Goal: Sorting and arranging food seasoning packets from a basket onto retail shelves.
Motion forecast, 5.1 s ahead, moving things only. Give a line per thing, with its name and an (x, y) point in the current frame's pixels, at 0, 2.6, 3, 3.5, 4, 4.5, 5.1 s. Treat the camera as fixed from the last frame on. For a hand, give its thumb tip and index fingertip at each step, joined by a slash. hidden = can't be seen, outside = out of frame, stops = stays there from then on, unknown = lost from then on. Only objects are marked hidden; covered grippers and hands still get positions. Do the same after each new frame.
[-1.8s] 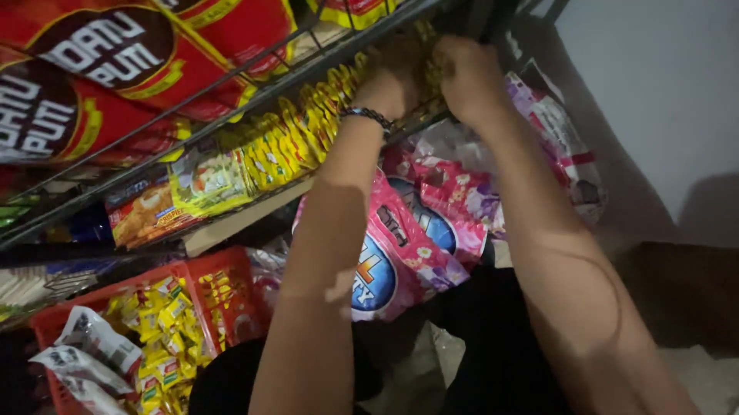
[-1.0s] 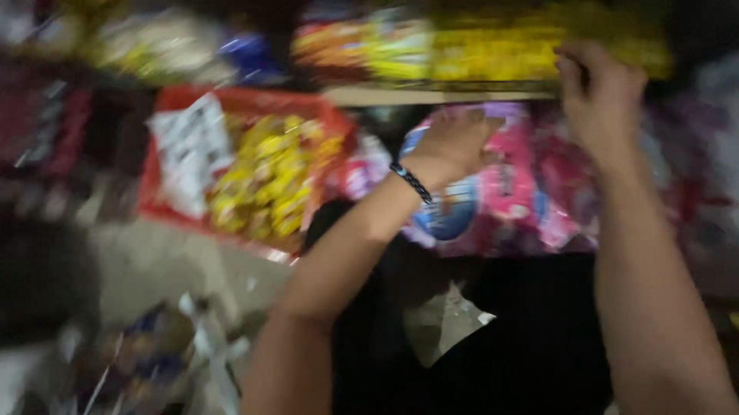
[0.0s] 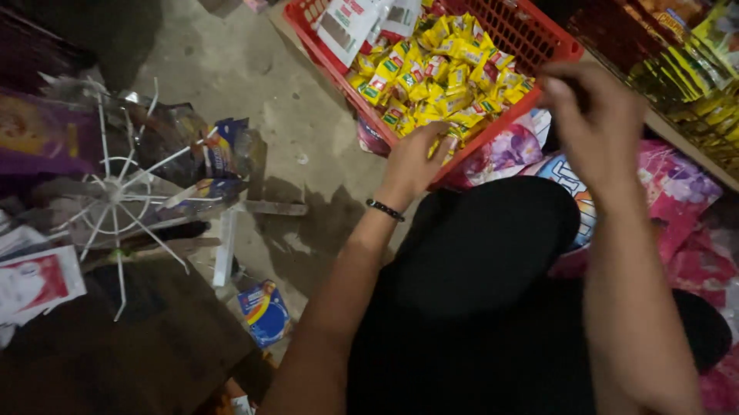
yellow Knorr seasoning strip: hidden (729, 69) outside outside outside outside outside
left hand: (458, 139)/(450, 125) (567, 89)/(587, 44) outside outside outside outside outside
right hand: (554, 84)/(550, 77) outside outside outside outside outside outside

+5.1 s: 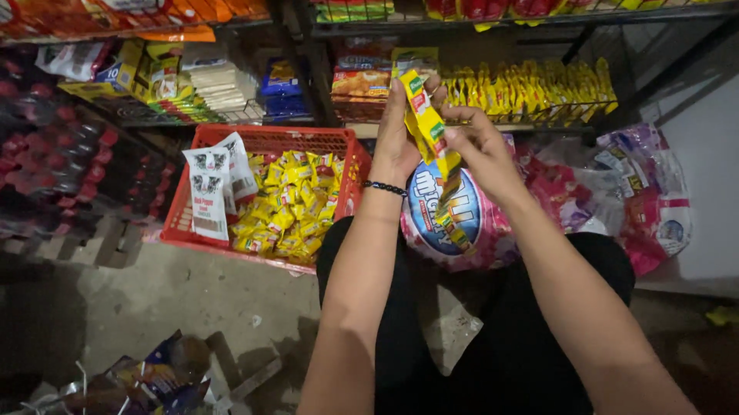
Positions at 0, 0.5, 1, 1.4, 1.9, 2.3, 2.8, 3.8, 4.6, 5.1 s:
yellow Knorr seasoning strip: (432, 136) (424, 143) (410, 152) (391, 163) (408, 158) (443, 148) (462, 121) (456, 120) (440, 133) (430, 135)
left hand: (392, 84)/(418, 71) (387, 87)/(416, 79) (344, 81)/(377, 78) (297, 86)/(331, 86) (285, 94)/(314, 95) (342, 84)/(363, 89) (410, 98)/(436, 98) (443, 116)/(456, 103) (429, 107)/(432, 88) (442, 114)/(439, 99)
right hand: (445, 138)/(446, 116) (437, 136)/(425, 140) (418, 175)/(418, 172) (419, 230)/(414, 207) (474, 215)/(467, 184) (510, 177)/(492, 151) (506, 144)/(502, 116) (480, 115)/(473, 96) (449, 131)/(454, 115) (444, 131)/(446, 122)

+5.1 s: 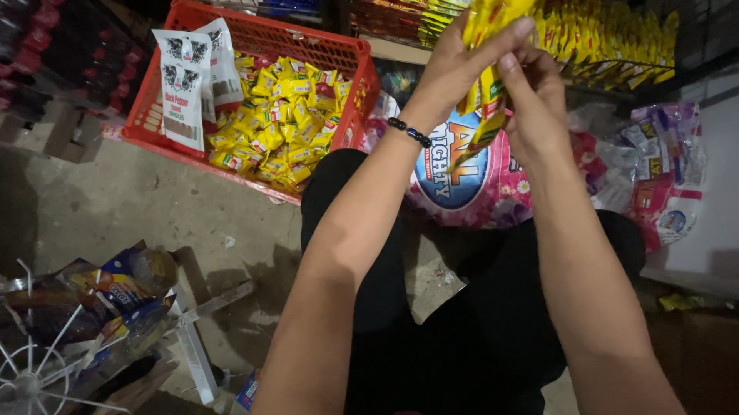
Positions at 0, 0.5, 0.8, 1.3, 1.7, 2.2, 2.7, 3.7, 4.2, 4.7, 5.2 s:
yellow Knorr seasoning strip: (490, 63) (442, 69) (435, 72) (447, 89) (472, 90) (511, 65) (517, 70) (522, 65) (507, 144) (552, 120) (580, 93)
left hand: (519, 35)/(514, 13) outside outside unknown
right hand: (509, 61)/(512, 48) (457, 112)/(451, 113) (467, 140)/(461, 132) (517, 167)/(506, 131) (575, 159)/(555, 125) (619, 99)/(591, 76) (605, 68)/(591, 46) (573, 60)/(579, 39) (526, 100)/(549, 81) (578, 83)/(580, 91) (630, 68)/(624, 69)

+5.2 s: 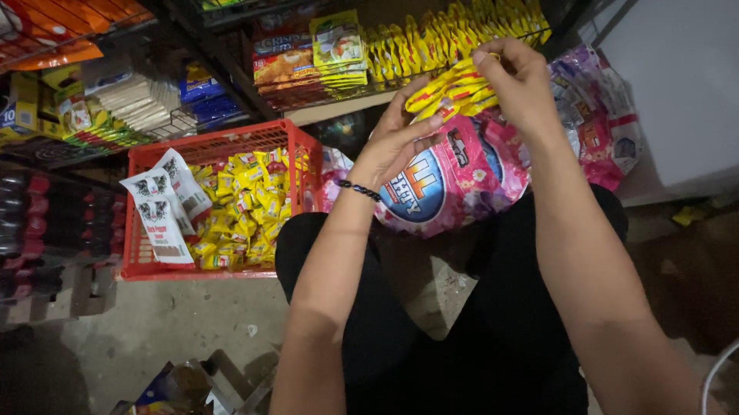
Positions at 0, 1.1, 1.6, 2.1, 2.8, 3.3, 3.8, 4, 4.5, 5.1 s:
yellow Knorr seasoning strip: (454, 92) (368, 111) (383, 109) (407, 102) (425, 94) (451, 111) (470, 106) (468, 107) (440, 84) (406, 30)
left hand: (434, 120)/(427, 82) (321, 74)/(352, 69) (350, 76)/(334, 62) (357, 79)/(370, 70) (388, 86)/(384, 72) (402, 95)/(440, 102) (460, 130)/(438, 102) (453, 128)/(439, 102) (419, 83)/(407, 67) outside/(388, 6)
right hand: (480, 57)/(479, 58) (380, 158)/(386, 115) (411, 114)/(398, 106) (417, 97)/(420, 75) (452, 76)/(445, 66) (466, 82)/(458, 68) (494, 83)/(483, 78) (494, 84)/(482, 78) (471, 67)/(461, 58) (418, 44)/(423, 11)

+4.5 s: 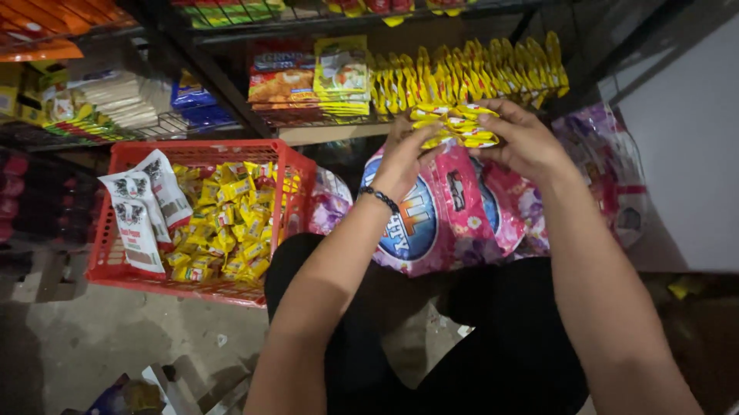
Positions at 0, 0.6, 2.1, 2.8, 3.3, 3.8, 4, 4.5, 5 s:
yellow Knorr seasoning strip: (453, 126) (427, 70) (403, 73) (403, 79) (417, 71) (399, 84) stops
left hand: (433, 124)/(423, 107) (417, 33)/(413, 47) (430, 37)/(433, 16) (425, 40)/(422, 24) (434, 40)/(424, 47) (372, 80)/(361, 41) (335, 135)/(325, 116) (220, 183)/(208, 180) (203, 221)/(201, 219)
right hand: (484, 117)/(476, 107) (437, 89)/(445, 59) (423, 74)/(435, 59) (428, 83)/(436, 61) (434, 88)/(437, 61) (455, 77)/(457, 58) (433, 106)/(431, 91) (335, 187)/(326, 178) (257, 218)/(246, 211)

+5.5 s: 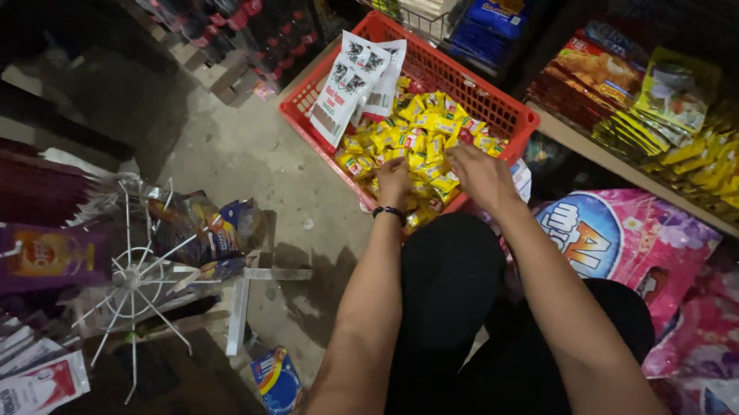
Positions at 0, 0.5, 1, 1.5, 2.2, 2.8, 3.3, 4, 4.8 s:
yellow Knorr seasoning strip: hidden hidden hidden (433, 152) (568, 114) (671, 120) (613, 158) (607, 185) (631, 193)
left hand: (405, 161)/(401, 156) (396, 163)/(385, 157) (404, 155)/(382, 155) (412, 132)/(391, 120) (585, 128)/(594, 89) (512, 134)/(523, 120) (556, 83)/(562, 68) (628, 136)/(637, 125) (640, 159)/(654, 143)
right hand: (452, 165)/(447, 153) (439, 186)/(448, 169) (436, 174)/(441, 160) (460, 159)/(458, 147) (540, 139)/(554, 99) (704, 125)/outside (648, 193)/(658, 171) (586, 222)/(583, 190) (675, 163)/(642, 163)

